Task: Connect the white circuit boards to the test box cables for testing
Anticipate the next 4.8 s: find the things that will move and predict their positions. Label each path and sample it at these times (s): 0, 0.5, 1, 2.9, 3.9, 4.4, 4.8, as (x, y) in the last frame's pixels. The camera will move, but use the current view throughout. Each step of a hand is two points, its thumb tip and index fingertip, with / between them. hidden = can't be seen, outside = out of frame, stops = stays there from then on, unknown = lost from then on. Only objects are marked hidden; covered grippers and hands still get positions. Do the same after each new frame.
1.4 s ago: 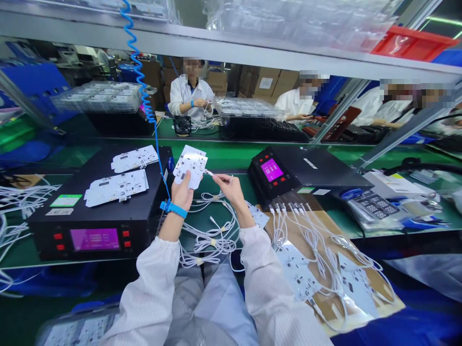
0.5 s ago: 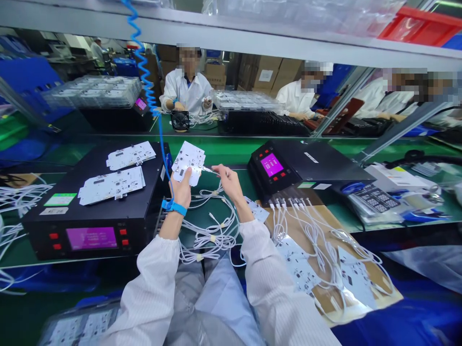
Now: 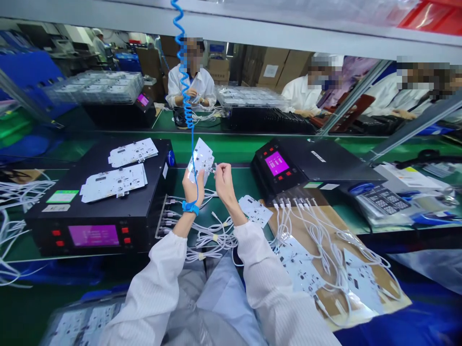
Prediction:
white circuit board: (200, 161) (210, 163) (212, 164) hidden (205, 174) stops
white circuit board: (201, 158) (212, 159) (214, 160) (185, 178) hidden hidden (187, 179)
left hand: (204, 168)/(197, 163) (212, 172)/(209, 169) (212, 174)/(213, 170) (175, 182)/(182, 181) unknown

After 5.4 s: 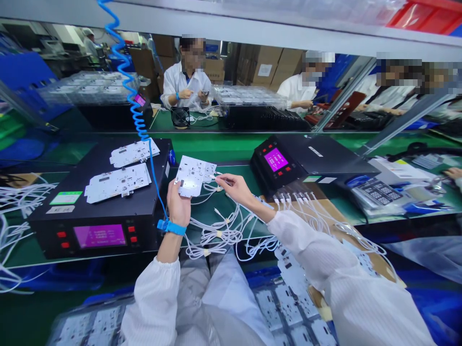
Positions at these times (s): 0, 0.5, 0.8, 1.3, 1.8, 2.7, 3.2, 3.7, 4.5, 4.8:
left hand: (181, 180)/(182, 176) (191, 176)/(183, 174) (192, 176)/(182, 174) (196, 178)/(182, 169) (196, 177)/(182, 168) (201, 182)/(192, 171) (203, 180)/(195, 170) (204, 178)/(199, 171) (204, 181)/(196, 173) (200, 180)/(191, 173)
right hand: (215, 180)/(213, 181) (216, 180)/(214, 182) (216, 180)/(214, 182) (215, 181)/(213, 182) (218, 181)/(216, 180) (202, 176)/(196, 171) (199, 173)/(196, 175) (199, 174)/(195, 175) (199, 171)/(198, 173) (207, 166)/(204, 166)

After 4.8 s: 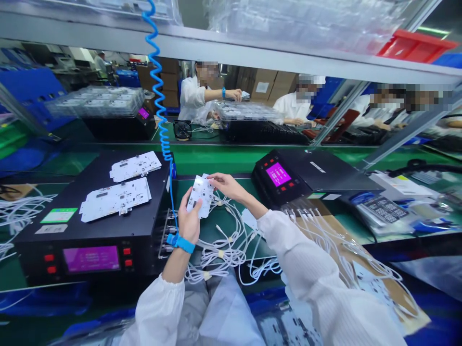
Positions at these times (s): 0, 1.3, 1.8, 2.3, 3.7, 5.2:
white circuit board: (115, 199) (120, 204) (191, 210) (201, 207) (204, 205) (205, 203)
white circuit board: hidden (121, 207) (190, 213) (199, 210) (202, 207) (202, 205)
white test cable: hidden hidden hidden (236, 219) (230, 207) (232, 204)
right hand: (208, 181)/(206, 180) (146, 207)/(157, 200) (214, 201)/(217, 195) (238, 220)/(243, 218) (232, 208)/(231, 210) (237, 205)/(233, 204)

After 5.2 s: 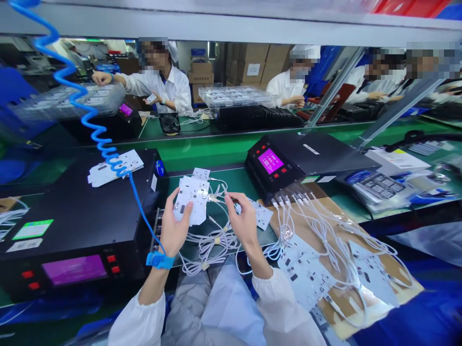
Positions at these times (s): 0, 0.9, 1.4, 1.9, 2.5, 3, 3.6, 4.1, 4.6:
white circuit board: (191, 200) (208, 196) (216, 194) (216, 196) (212, 196) (198, 203) (208, 203) stops
white circuit board: (191, 202) (202, 198) (206, 196) (205, 198) (205, 197) (172, 199) (185, 201) (210, 217) (209, 221)
left hand: (191, 201)/(180, 189) (206, 206)/(201, 190) (208, 208)/(206, 190) (209, 205)/(208, 192) (208, 204)/(206, 190) (183, 208)/(167, 193) (189, 209)/(190, 197) (210, 231)/(214, 229) (212, 231)/(212, 228)
right hand: (226, 199)/(223, 197) (211, 200)/(207, 198) (214, 198)/(209, 198) (212, 197)/(207, 196) (209, 192)/(205, 193) (200, 193)/(198, 194) (218, 228)/(214, 225) (216, 236)/(212, 235) (240, 238)/(243, 235)

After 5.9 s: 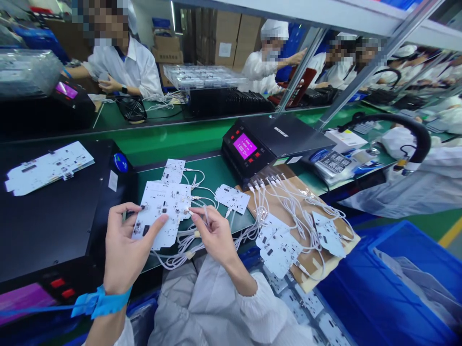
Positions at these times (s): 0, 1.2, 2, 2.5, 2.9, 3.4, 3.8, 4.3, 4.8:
white circuit board: (159, 214) (160, 216) (161, 215) (161, 213) (163, 212) (175, 212) stops
white test cable: (190, 211) (192, 222) (190, 221) (193, 218) (202, 225) hidden hidden hidden hidden
left hand: (167, 216)/(140, 206) (170, 217)/(151, 192) (170, 216)/(154, 191) (162, 213)/(151, 191) (159, 210)/(153, 194) (165, 222)/(168, 216) (169, 224)/(169, 212) (171, 223)/(170, 210) (172, 226)/(164, 205)
right hand: (193, 215)/(188, 211) (194, 221)/(186, 223) (190, 222)/(187, 221) (200, 213)/(192, 218) (207, 219)/(195, 227) (175, 227)/(169, 215) (175, 221)/(169, 214) stops

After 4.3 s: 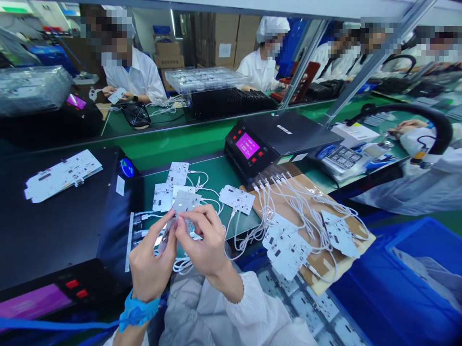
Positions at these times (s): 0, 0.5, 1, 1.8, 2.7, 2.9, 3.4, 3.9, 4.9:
white circuit board: (180, 213) (178, 212) (179, 212) (181, 211) (172, 203) (170, 205) (157, 220) stops
white test cable: hidden hidden hidden hidden (194, 207) (194, 210) (202, 205) (192, 207) (186, 216)
left hand: (176, 226)/(174, 212) (177, 228)/(168, 207) (179, 219)/(174, 209) (182, 219)/(177, 208) (162, 210)/(158, 198) (162, 211)/(159, 199) (167, 230)/(149, 205) (134, 286)/(59, 297) (164, 249)/(177, 225)
right hand: (180, 221)/(176, 215) (178, 221)/(173, 216) (180, 217)/(174, 213) (188, 217)/(180, 214) (196, 211)/(193, 205) (196, 213)/(191, 208) (201, 211)/(201, 205) (194, 214)/(196, 206) (193, 214)/(195, 208)

